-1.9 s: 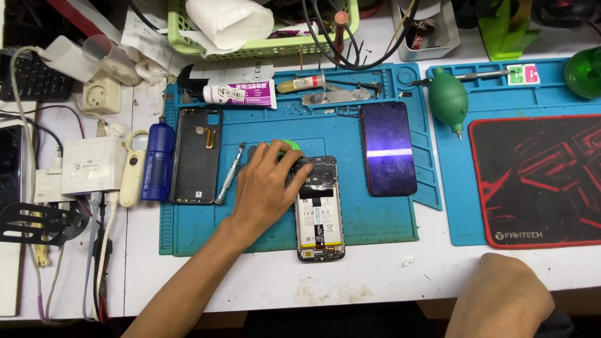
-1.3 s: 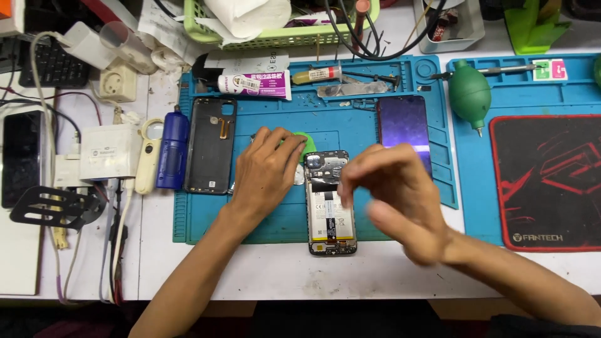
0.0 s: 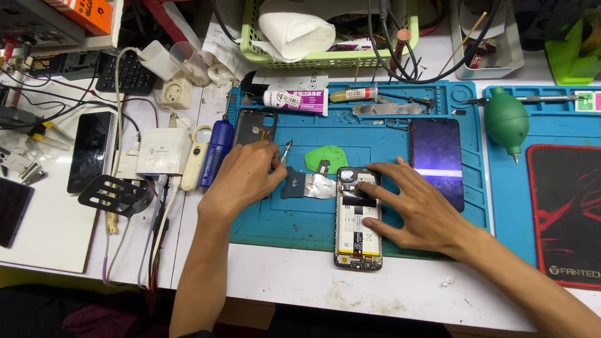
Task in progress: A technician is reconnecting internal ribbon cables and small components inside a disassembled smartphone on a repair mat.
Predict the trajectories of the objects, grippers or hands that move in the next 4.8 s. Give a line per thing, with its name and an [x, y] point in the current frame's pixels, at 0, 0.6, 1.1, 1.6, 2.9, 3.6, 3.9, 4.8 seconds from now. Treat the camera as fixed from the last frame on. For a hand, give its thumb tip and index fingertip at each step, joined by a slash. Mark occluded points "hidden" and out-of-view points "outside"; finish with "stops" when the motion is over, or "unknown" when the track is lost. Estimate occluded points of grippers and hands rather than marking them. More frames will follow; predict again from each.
small silver precision screwdriver: [280, 163] [334, 158] [333, 143] [339, 149] [334, 157] stops
left hand: [281, 163]/[273, 171] [334, 158]/[337, 159] [338, 158]/[343, 154] [341, 157]/[339, 159] [334, 162]/[331, 161] [334, 161]/[334, 158] [333, 161]/[333, 157] [340, 166]/[340, 159]
right hand: [364, 222]/[357, 188] [365, 198]/[365, 192] [362, 187]/[363, 183] [367, 174]/[365, 175] stops

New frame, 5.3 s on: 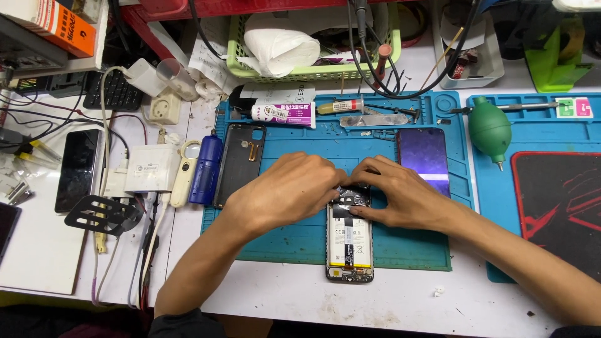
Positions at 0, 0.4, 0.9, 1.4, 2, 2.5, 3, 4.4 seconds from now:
right hand: [355, 210]/[349, 189] [357, 212]/[351, 188] [357, 218]/[352, 190] [358, 204]/[355, 202] [355, 201]/[353, 199] [354, 204]/[353, 199] [354, 202]/[350, 194] [356, 217]/[348, 190]

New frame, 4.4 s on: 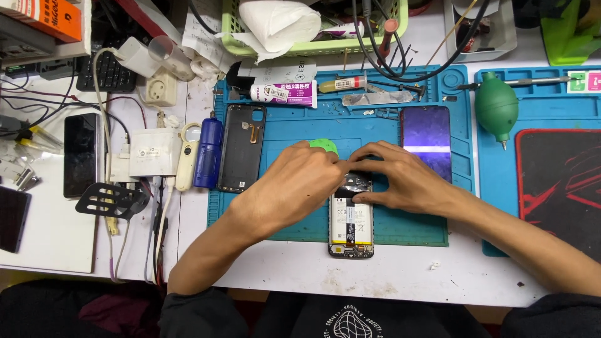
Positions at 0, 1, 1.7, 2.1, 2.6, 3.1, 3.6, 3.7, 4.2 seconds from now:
left hand: [330, 180]/[332, 181] [345, 188]/[344, 174] [339, 178]/[344, 169] [340, 176]/[331, 171] [342, 176]/[338, 176] [343, 178]/[340, 177] [320, 173]/[331, 170] [315, 170]/[325, 165] [322, 178]/[340, 149]
right hand: [357, 200]/[350, 173] [362, 197]/[356, 182] [380, 216]/[359, 198] [368, 225]/[346, 194] [369, 225]/[352, 190] [369, 224]/[357, 186] [369, 204]/[364, 178] [369, 204]/[364, 180] [362, 177]/[359, 173]

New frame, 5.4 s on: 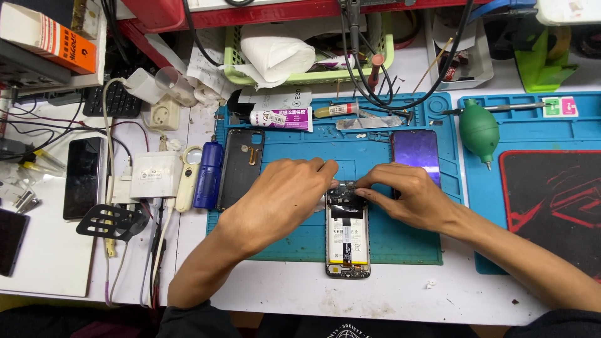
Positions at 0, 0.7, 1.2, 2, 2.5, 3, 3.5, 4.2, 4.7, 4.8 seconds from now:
small silver precision screwdriver: hidden hidden hidden hidden [332, 167] [318, 166] [313, 165] [314, 167] [318, 174] [318, 176]
left hand: [312, 198]/[325, 178] [317, 190]/[331, 180] [317, 186]/[329, 179] [317, 184]/[332, 174] [350, 170]/[341, 169] [328, 172]/[324, 159] [310, 153]/[324, 165] [309, 154]/[325, 169] [315, 164]/[331, 178] [316, 167]/[332, 180]

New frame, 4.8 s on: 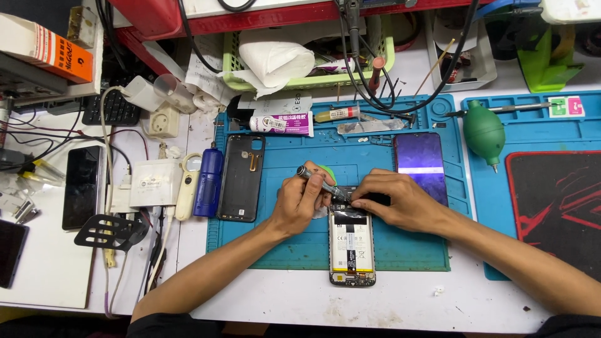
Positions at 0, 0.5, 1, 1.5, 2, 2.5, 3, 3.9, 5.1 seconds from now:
small silver precision screwdriver: [320, 182] [321, 188] [318, 185] [318, 184] [316, 185] [322, 186] [328, 189] [338, 183] [342, 187]
left hand: [317, 174]/[334, 186] [322, 182]/[334, 189] [317, 179]/[332, 186] [317, 178]/[332, 185] [322, 179]/[333, 186] [329, 180]/[337, 186] [342, 191]/[344, 192] [347, 185]/[352, 162] [353, 189]/[354, 168]
right hand: [355, 201]/[352, 202] [354, 202]/[353, 202] [356, 199]/[351, 199] [357, 196]/[351, 198] [358, 196]/[348, 190] [361, 189]/[351, 183] stops

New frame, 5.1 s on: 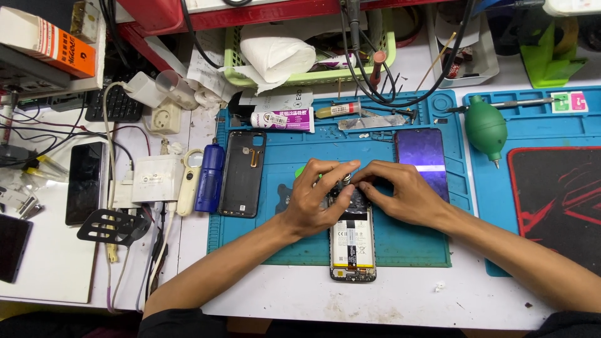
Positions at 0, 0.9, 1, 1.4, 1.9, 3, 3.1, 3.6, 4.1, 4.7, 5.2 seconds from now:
left hand: [353, 185]/[354, 163] [350, 184]/[356, 164] [355, 187]/[357, 166] [355, 189]/[356, 167] [352, 187]/[358, 171] [350, 180]/[349, 152] [348, 182]/[345, 156] [352, 181]/[355, 160] [357, 180]/[357, 158] [352, 185]/[357, 168] [345, 168]/[349, 166]

